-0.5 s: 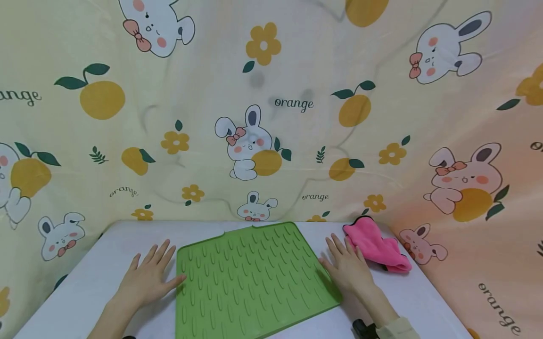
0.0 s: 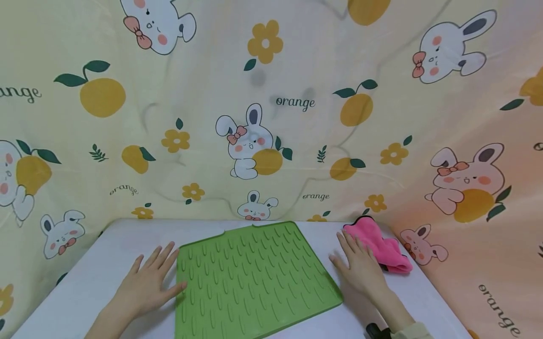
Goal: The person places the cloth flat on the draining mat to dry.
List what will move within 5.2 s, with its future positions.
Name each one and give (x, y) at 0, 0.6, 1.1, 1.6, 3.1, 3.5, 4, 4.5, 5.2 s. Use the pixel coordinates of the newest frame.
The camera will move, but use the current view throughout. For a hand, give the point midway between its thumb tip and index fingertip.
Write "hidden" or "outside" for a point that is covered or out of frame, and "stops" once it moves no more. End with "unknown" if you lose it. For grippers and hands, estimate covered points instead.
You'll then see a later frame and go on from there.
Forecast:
pink cloth with black trim: (377, 245) (377, 245) (372, 239) (372, 239) (372, 243) (362, 237) (328, 224) (279, 233) (259, 253)
left hand: (188, 267) (199, 297) (204, 317) (205, 322) stops
right hand: (340, 244) (365, 241) (358, 244) (355, 248) (362, 243) (363, 226) (333, 212) (285, 220) (256, 241)

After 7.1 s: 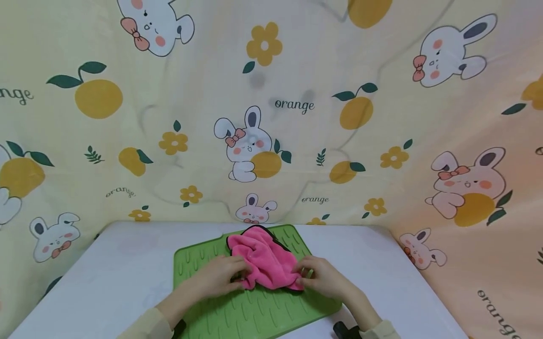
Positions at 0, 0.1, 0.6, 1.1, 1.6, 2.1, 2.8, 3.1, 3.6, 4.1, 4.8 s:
pink cloth with black trim: (265, 259) (264, 258) (264, 258) (264, 257) (261, 261) (257, 269) (258, 270) (258, 271) stops
left hand: (255, 281) (254, 282) (255, 278) (247, 274) (238, 283) (230, 300) (230, 306) (231, 309) (231, 306) (232, 302) (237, 304)
right hand: (298, 278) (298, 279) (296, 283) (301, 271) (295, 277) (287, 287) (297, 267) (292, 270) (294, 266) (298, 273) (295, 280)

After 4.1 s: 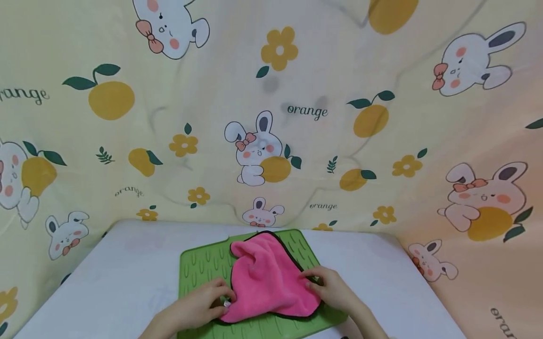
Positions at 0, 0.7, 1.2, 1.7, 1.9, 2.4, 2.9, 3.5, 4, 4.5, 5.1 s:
pink cloth with black trim: (269, 279) (268, 279) (267, 280) (268, 279) (266, 282) (268, 286) (268, 287) (269, 289) (272, 293) stops
left hand: (238, 308) (243, 310) (240, 314) (233, 316) (227, 312) (231, 323) (235, 302) (229, 298) (222, 310) (228, 282) (244, 276)
right hand: (305, 280) (301, 287) (301, 288) (302, 287) (308, 283) (313, 291) (315, 279) (319, 286) (324, 285) (315, 271) (259, 274)

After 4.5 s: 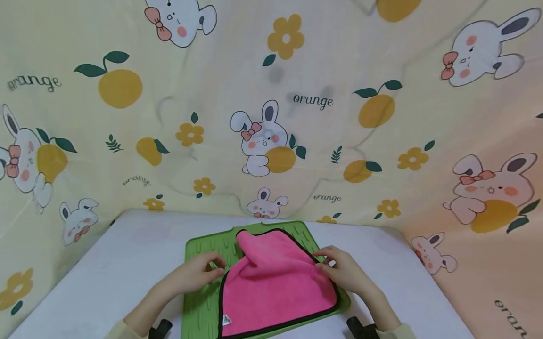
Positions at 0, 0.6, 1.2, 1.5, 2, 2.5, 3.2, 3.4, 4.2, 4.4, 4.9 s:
left hand: (232, 270) (248, 265) (243, 259) (241, 262) (244, 274) (230, 244) (230, 235) (229, 231) (226, 228) (226, 235) (227, 240)
right hand: (318, 262) (263, 263) (268, 260) (270, 264) (267, 276) (267, 275) (268, 270) (273, 263) (307, 254) stops

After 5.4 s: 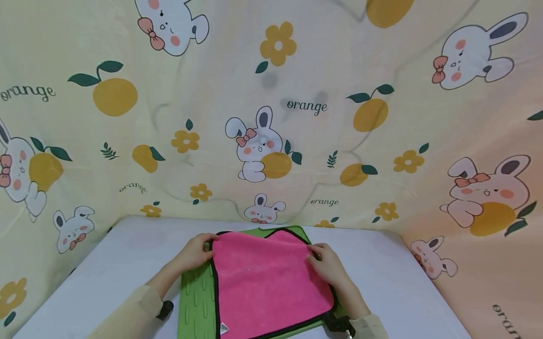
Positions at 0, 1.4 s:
right hand: (313, 251) (293, 239)

